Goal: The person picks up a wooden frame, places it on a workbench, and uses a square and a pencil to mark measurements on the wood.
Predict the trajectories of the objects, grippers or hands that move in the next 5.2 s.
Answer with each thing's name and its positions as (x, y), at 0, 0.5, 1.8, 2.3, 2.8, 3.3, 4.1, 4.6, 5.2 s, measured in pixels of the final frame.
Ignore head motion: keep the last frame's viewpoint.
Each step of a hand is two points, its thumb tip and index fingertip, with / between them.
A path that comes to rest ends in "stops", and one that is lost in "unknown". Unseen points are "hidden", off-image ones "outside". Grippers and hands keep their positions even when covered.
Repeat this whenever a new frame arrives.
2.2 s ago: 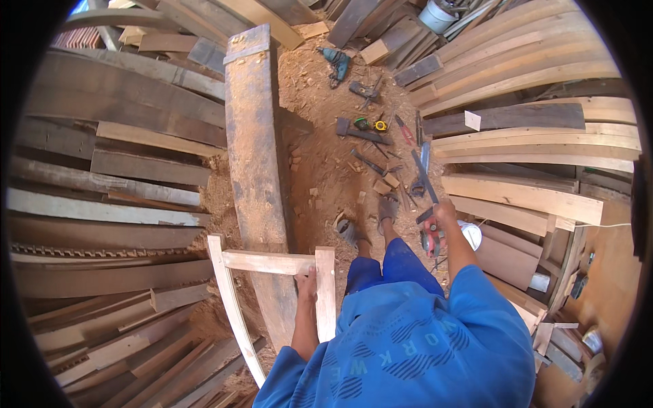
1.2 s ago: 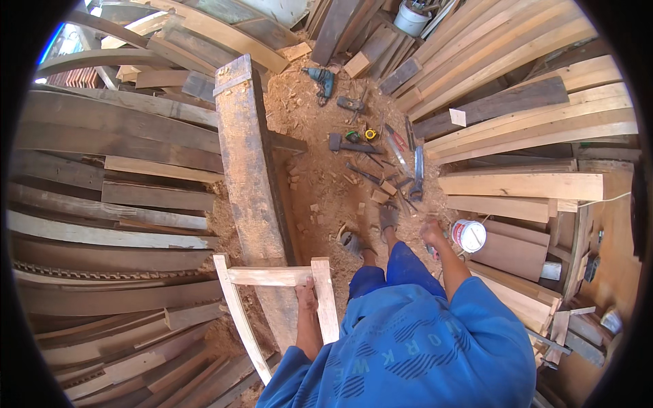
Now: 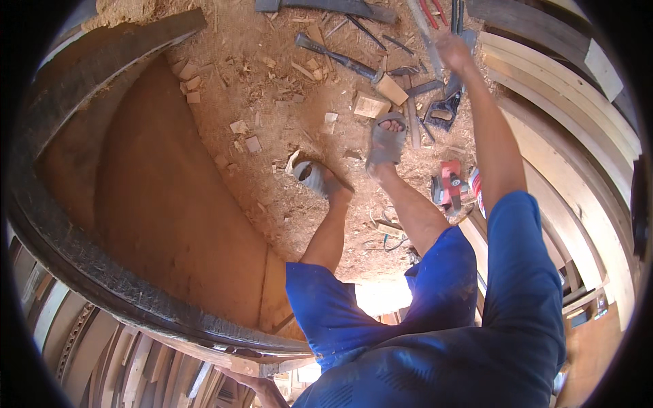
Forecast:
light wooden frame: (230, 360) (221, 360) (231, 341) (242, 330) (242, 331) (245, 327) (242, 357) (244, 367) (249, 365)
dark pencil: (365, 31) (371, 26) outside (156, 367) (144, 332) (162, 362) outside outside (230, 402)
left hand: (222, 373)/(217, 351) (220, 373)/(213, 348) (250, 335)/(249, 316) (290, 345)/(287, 329) (287, 346)/(290, 333) (290, 342)/(291, 330) (289, 344)/(272, 338) (314, 349)/(283, 351) (307, 349)/(288, 349)
right hand: (436, 42)/(438, 42) (388, 51)/(383, 40) (184, 378)/(184, 371) (157, 346)/(156, 341) (145, 319)/(142, 312) (160, 342)/(160, 333) (252, 383)/(251, 374) (244, 391)/(240, 384) (230, 383)/(228, 378)

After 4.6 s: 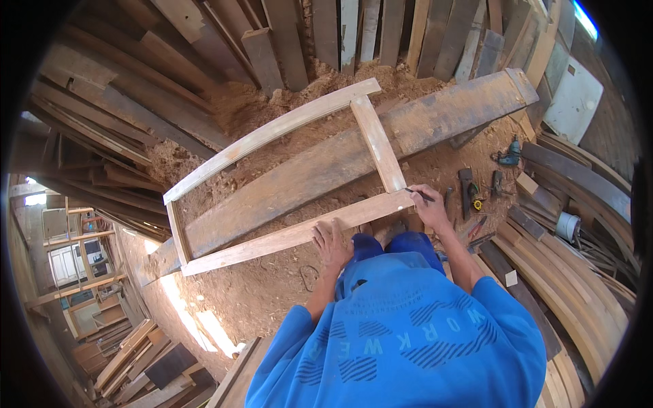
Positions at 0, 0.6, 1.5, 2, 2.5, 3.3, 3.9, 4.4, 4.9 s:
light wooden frame: (284, 184) (272, 189) (250, 206) (244, 202) (234, 208) (244, 204) (262, 195) (279, 186) (290, 192)
dark pencil: (420, 194) (403, 182) (230, 201) (188, 218) (184, 238) (227, 171) (396, 173) (394, 151) (350, 171)
left hand: (351, 242)/(333, 219) (333, 239)/(311, 226) (217, 263)/(213, 273) (225, 263)/(229, 262) (231, 262)/(236, 262) (223, 264)/(231, 263) (211, 267)/(225, 266) (221, 264)/(235, 263) (228, 264)/(234, 264)
right hand: (415, 195)/(412, 191) (399, 183)/(398, 182) (228, 205)/(229, 202) (186, 221)/(187, 219) (180, 240)/(182, 239) (222, 174)/(227, 172) (393, 165)/(390, 165) (391, 145)/(394, 145) (346, 166)/(345, 168)

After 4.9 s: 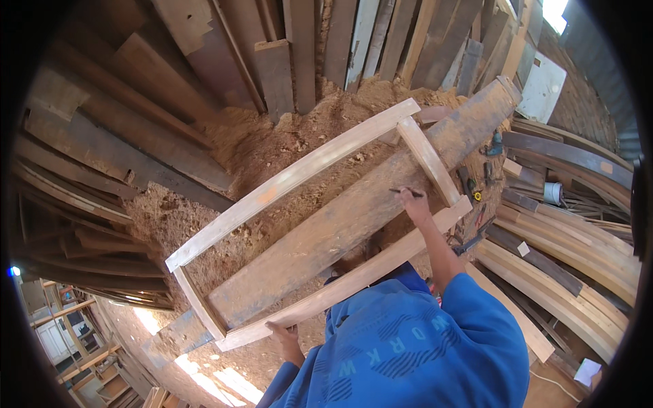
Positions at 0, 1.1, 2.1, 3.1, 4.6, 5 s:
light wooden frame: (318, 226) (270, 255) (265, 253) (265, 262) (315, 232) (342, 220)
dark pencil: (407, 193) (208, 260) (198, 238) (245, 249) hidden hidden
left hand: (273, 323)/(274, 319) (286, 312)/(291, 308) (294, 309)/(295, 306) (285, 313)/(289, 309) (344, 279)/(332, 263) (370, 277)/(355, 260)
right hand: (403, 188)/(400, 191) (204, 266)/(205, 263) (194, 242)/(195, 239) (240, 254)/(241, 251) (465, 237)/(459, 246) (463, 253)/(464, 257)

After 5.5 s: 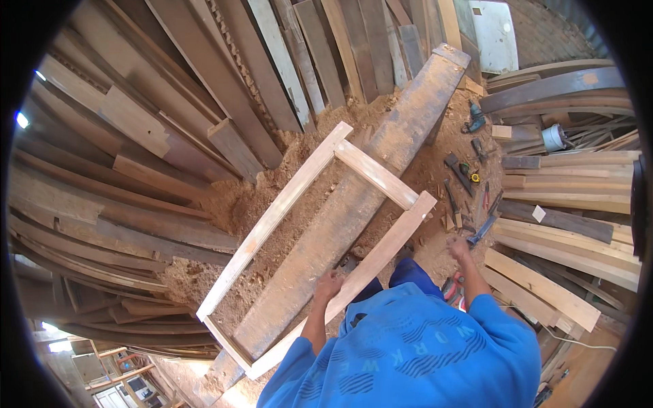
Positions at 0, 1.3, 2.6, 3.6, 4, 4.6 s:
light wooden frame: (314, 247) (303, 252) (308, 251) (301, 260) stops
left hand: (342, 279)/(332, 274) (264, 248)/(247, 233) stops
right hand: (445, 240)/(446, 242) (382, 255)/(382, 266) (384, 256)/(384, 263) (396, 243)/(398, 247) stops

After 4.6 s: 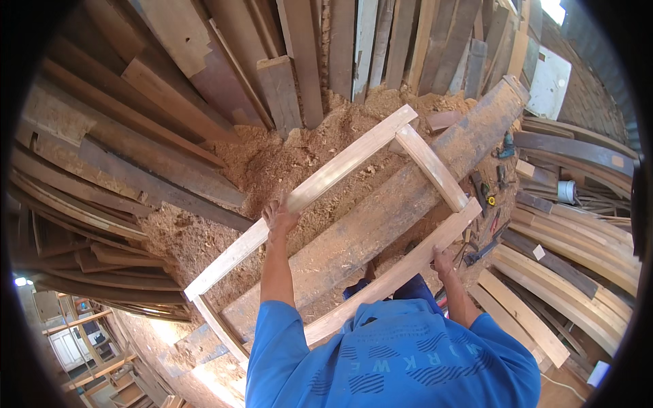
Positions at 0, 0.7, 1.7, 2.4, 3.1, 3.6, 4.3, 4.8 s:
light wooden frame: (333, 237) (342, 234) (344, 232) (345, 230) (349, 231) (370, 229) stops
left hand: (300, 213)/(283, 191) (300, 214)/(283, 190) (296, 215)/(281, 189) (296, 215)/(280, 190) (334, 204)/(321, 187) (439, 210)/(428, 211) (431, 205)/(424, 208) (431, 206)/(428, 210)
right hand: (435, 245)/(432, 250) (434, 246)/(430, 251) (433, 247)/(429, 250) (432, 245)/(429, 249) (431, 246)/(428, 249) (447, 280)/(446, 282) (475, 272)/(473, 274) (472, 249)/(469, 253)

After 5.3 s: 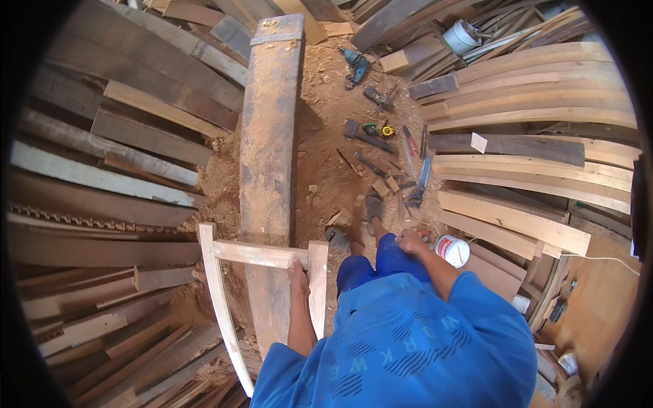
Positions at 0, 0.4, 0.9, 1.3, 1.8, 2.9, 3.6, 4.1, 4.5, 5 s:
light wooden frame: (267, 301) (265, 294) (282, 287) (276, 285) (270, 297) (268, 327) (268, 314) (269, 312) stops
dark metal pincers: (423, 141) (423, 141) (420, 145) (416, 144) (393, 170) (327, 304) (326, 296) (313, 297) (304, 295) (307, 297)
left hand: (296, 260)/(302, 258) (284, 277)/(285, 283) (267, 284)/(284, 278) (269, 288)/(282, 279) (288, 276)/(295, 273) (343, 261)/(332, 250) (309, 265)/(308, 265) (314, 254)/(315, 256) stops
right hand: (396, 240)/(399, 241) (416, 197)/(417, 195) (418, 160)/(422, 154) (418, 154)/(419, 156) (409, 182)/(410, 186) (377, 287)/(378, 286) (354, 281)/(354, 283) (342, 280)/(345, 285) (334, 281)/(333, 283) (339, 284)/(338, 285)

